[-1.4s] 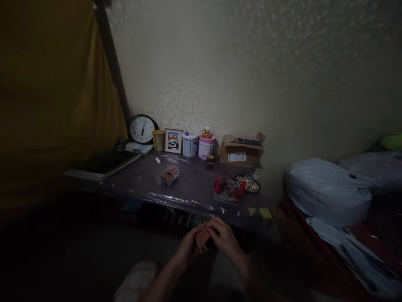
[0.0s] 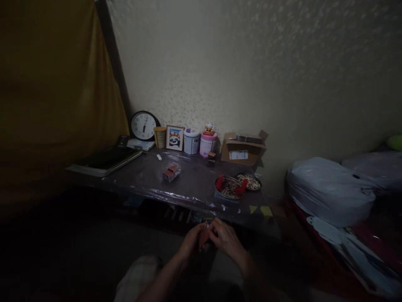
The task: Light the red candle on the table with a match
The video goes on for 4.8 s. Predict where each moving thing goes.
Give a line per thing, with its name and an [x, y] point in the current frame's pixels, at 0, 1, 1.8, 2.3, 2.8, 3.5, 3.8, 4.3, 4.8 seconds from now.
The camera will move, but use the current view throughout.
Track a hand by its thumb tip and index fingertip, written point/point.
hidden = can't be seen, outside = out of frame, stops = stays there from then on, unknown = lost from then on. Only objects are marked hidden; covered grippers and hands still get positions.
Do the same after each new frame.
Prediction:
small brown matchbox: [204, 236] [203, 235] [203, 233] [203, 233] [203, 232] [202, 230] [199, 226] [198, 225] [205, 221]
left hand: [204, 226]/[210, 224] [203, 225]/[208, 225] [202, 225]/[208, 227] [202, 225]/[207, 226] [201, 224]/[208, 223] [201, 221]/[208, 217] [197, 217]/[202, 211] [196, 218]/[200, 217] [200, 216]/[202, 210]
right hand: [210, 231]/[209, 234] [212, 229]/[207, 231] [211, 223]/[208, 226] [211, 223]/[208, 226] [212, 221]/[211, 225] [217, 215]/[216, 216] [210, 222]/[210, 216] [199, 236]/[200, 219] [208, 223]/[209, 215]

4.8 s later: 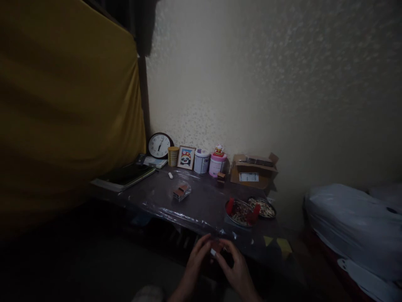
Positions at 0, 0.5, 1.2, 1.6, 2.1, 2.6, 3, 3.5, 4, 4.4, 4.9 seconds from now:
small brown matchbox: [214, 250] [211, 251] [214, 252] [214, 251] [213, 248] [216, 242] [214, 245] [212, 249] [217, 247] [214, 251] [217, 252]
wooden matchstick: [221, 240] [221, 240] [220, 243] [220, 243] [220, 243] [229, 236] [238, 239] [232, 240] [229, 240] [238, 240] [236, 251]
left hand: [210, 243]/[211, 236] [208, 244]/[210, 243] [212, 248]/[212, 248] [211, 247]/[211, 249] [210, 246]/[211, 248] [211, 240]/[213, 241] [210, 241]/[212, 241] [208, 247]/[212, 246] [213, 246]/[216, 246] [210, 250]/[213, 249] [214, 251]/[216, 248]
right hand: [218, 253]/[219, 243] [227, 244]/[225, 240] [225, 247]/[222, 245] [225, 247]/[222, 247] [224, 246]/[222, 248] [236, 240]/[232, 238] [241, 241]/[237, 239] [239, 245]/[236, 246] [237, 251]/[230, 251] [245, 246]/[241, 246] [241, 261]/[235, 255]

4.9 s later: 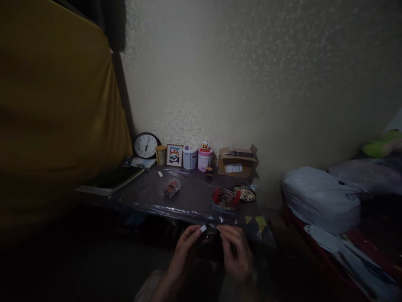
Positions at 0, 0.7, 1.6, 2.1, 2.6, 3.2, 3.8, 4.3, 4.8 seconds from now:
small brown matchbox: [202, 232] [183, 238] stops
wooden matchstick: [217, 227] [233, 209] [227, 199] [224, 191] [221, 188] [221, 188] [221, 188] [229, 185] [221, 188]
left hand: [200, 230]/[202, 229] [181, 235]/[184, 233] [177, 236]/[182, 236] [178, 236]/[183, 235] [179, 234]/[181, 234] [178, 235]/[181, 235] [179, 235]/[182, 234] [177, 235]/[179, 236] [178, 234]/[182, 235]
right hand: [221, 234]/[216, 230] [238, 211]/[235, 212] [230, 201]/[230, 201] [228, 195]/[228, 196] [225, 190]/[225, 190] [224, 190]/[224, 190] [224, 190]/[224, 190] [234, 186]/[233, 188] [225, 189]/[224, 191]

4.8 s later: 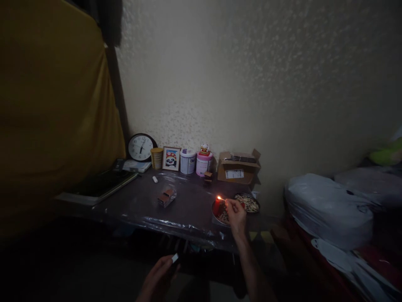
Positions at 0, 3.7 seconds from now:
small brown matchbox: [175, 262] [208, 255]
left hand: [171, 260]/[176, 259] [209, 253]/[209, 251]
right hand: [227, 202]/[226, 203] [205, 253]/[205, 247]

